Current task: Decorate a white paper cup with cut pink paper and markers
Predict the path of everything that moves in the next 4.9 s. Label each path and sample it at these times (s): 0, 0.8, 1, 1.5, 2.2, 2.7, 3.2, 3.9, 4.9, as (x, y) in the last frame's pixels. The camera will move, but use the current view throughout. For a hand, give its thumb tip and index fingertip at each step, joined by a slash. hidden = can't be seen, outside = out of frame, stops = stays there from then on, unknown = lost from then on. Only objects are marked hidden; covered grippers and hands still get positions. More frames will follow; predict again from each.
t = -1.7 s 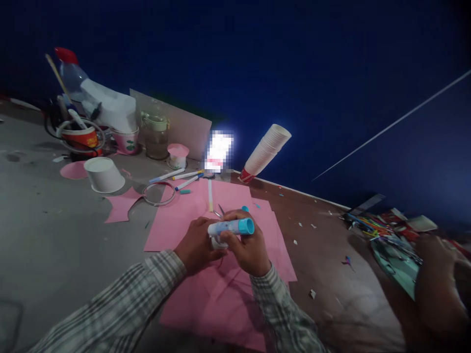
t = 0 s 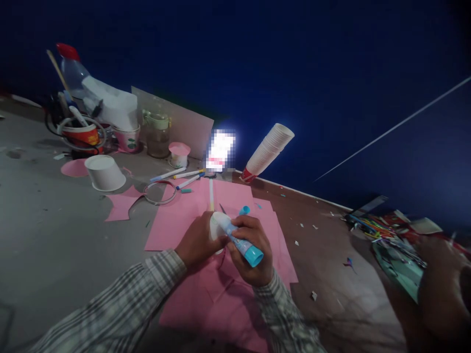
white paper cup: (219, 227) (218, 227) (217, 226) (218, 227) (218, 228) (219, 227) (221, 230) (227, 239) hidden
blue and white glue stick: (244, 246) (253, 242) (240, 245) (262, 226) (265, 224) (255, 229) (256, 228) (257, 224) (245, 242)
left hand: (226, 235)/(222, 223) (225, 233)/(220, 220) (225, 233)/(220, 221) (224, 236)/(220, 219) (224, 236)/(223, 216) (226, 237)/(225, 218) (224, 237)/(225, 215) (225, 253)/(233, 226) unknown
right hand: (232, 243)/(231, 236) (239, 241)/(240, 232) (229, 244)/(229, 235) (257, 229)/(260, 220) (260, 226)/(262, 218) (247, 230)/(249, 223) (254, 232)/(255, 222) (257, 226)/(258, 217) (239, 244)/(238, 237)

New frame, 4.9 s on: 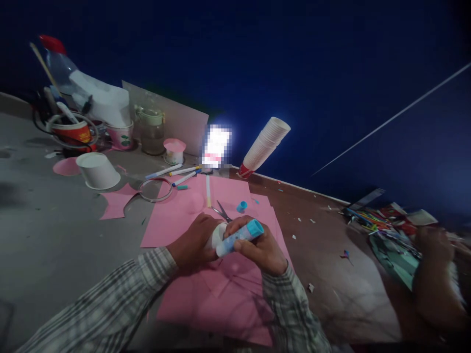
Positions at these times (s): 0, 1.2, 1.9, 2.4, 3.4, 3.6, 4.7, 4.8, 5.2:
blue and white glue stick: (240, 236) (249, 224) (245, 226) (255, 217) (246, 225) (258, 219) (254, 221) (251, 224) (245, 240)
right hand: (234, 239)/(232, 231) (243, 226)/(243, 219) (236, 228)/(236, 223) (249, 215)/(248, 213) (237, 227)/(238, 223) (251, 222)/(250, 215) (246, 222)/(247, 217) (244, 225)/(246, 219) (231, 246)/(229, 238)

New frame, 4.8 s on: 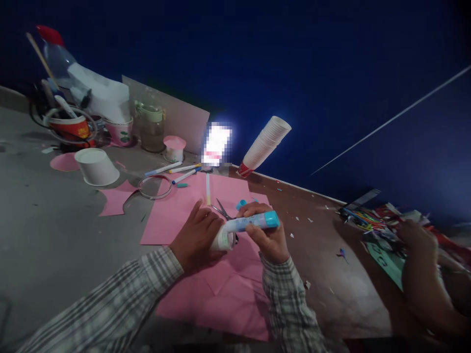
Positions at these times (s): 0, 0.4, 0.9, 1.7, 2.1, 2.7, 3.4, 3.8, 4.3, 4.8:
white paper cup: (223, 239) (220, 234) (218, 229) (215, 225) (216, 219) (218, 228) (219, 223) stops
blue and white glue stick: (252, 223) (245, 238) (248, 232) (247, 233) (264, 221) (255, 217) (256, 211) (255, 214) (251, 223) (260, 215)
left hand: (223, 249)/(226, 227) (221, 243)/(223, 223) (222, 240)/(220, 221) (220, 235)/(216, 219) (218, 232)/(218, 208) (222, 235)/(223, 215) stops
right hand: (245, 224)/(246, 217) (231, 244)/(230, 236) (235, 236)/(237, 227) (234, 233)/(235, 227) (262, 222)/(262, 215) (248, 217)/(250, 211) (262, 205)/(255, 205) (254, 215)/(253, 207) (243, 227)/(243, 221) (257, 218)/(258, 208)

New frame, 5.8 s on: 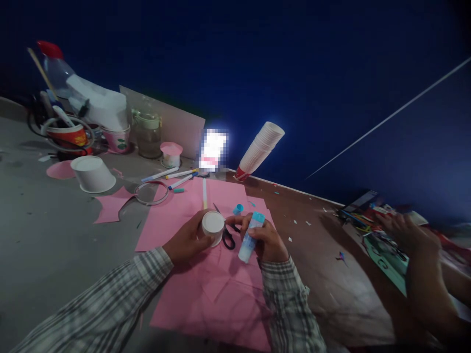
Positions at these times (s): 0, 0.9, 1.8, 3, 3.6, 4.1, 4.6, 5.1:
blue and white glue stick: (251, 236) (262, 227) (254, 221) (248, 225) (245, 227) (252, 221) (249, 226) (245, 232)
right hand: (248, 232)/(245, 233) (258, 225)/(259, 218) (257, 215)/(252, 214) (242, 227)/(243, 219) (238, 226)/(240, 219) (253, 221)/(249, 215) unknown

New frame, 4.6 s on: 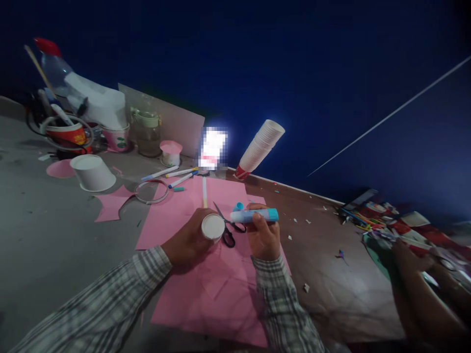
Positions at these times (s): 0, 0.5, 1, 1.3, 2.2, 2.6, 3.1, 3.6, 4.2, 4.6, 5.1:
white paper cup: (213, 227) (215, 232) (217, 234) (220, 235) (220, 235) (220, 236) (221, 236) (220, 234) (217, 235) (217, 232) (218, 229)
blue and white glue stick: (248, 225) (245, 230) (241, 234) (252, 224) (246, 233) (244, 232) (241, 236) (248, 244) (246, 225) (248, 218) (251, 214)

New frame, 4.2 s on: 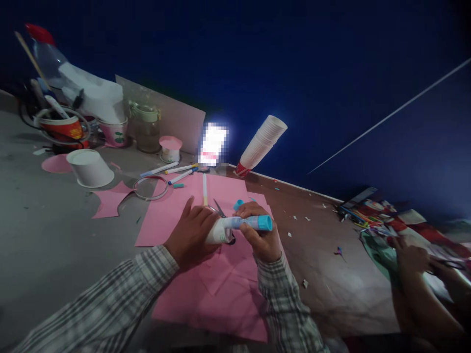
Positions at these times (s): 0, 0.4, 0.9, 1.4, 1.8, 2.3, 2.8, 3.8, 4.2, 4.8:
white paper cup: (218, 232) (217, 229) (218, 226) (215, 221) (216, 222) (217, 229) stops
blue and white glue stick: (248, 223) (249, 215) (253, 211) (249, 214) (254, 212) (242, 219) (248, 231) (248, 227) (241, 227) (262, 204)
left hand: (220, 240)/(220, 221) (224, 243)/(220, 219) (223, 238)/(220, 215) (219, 230)/(217, 214) (221, 232)/(219, 214) (221, 239)/(220, 218) (223, 242)/(223, 223) (222, 245)/(223, 225) (219, 248)/(222, 228) (222, 247)/(226, 232)
right hand: (240, 223)/(241, 219) (244, 212)/(244, 211) (252, 206)/(249, 206) (249, 207)/(246, 210) (255, 207)/(252, 206) (237, 217)/(235, 214) (243, 233)/(240, 229) (239, 229)/(238, 224) (230, 230)/(231, 223) (270, 205)/(264, 198)

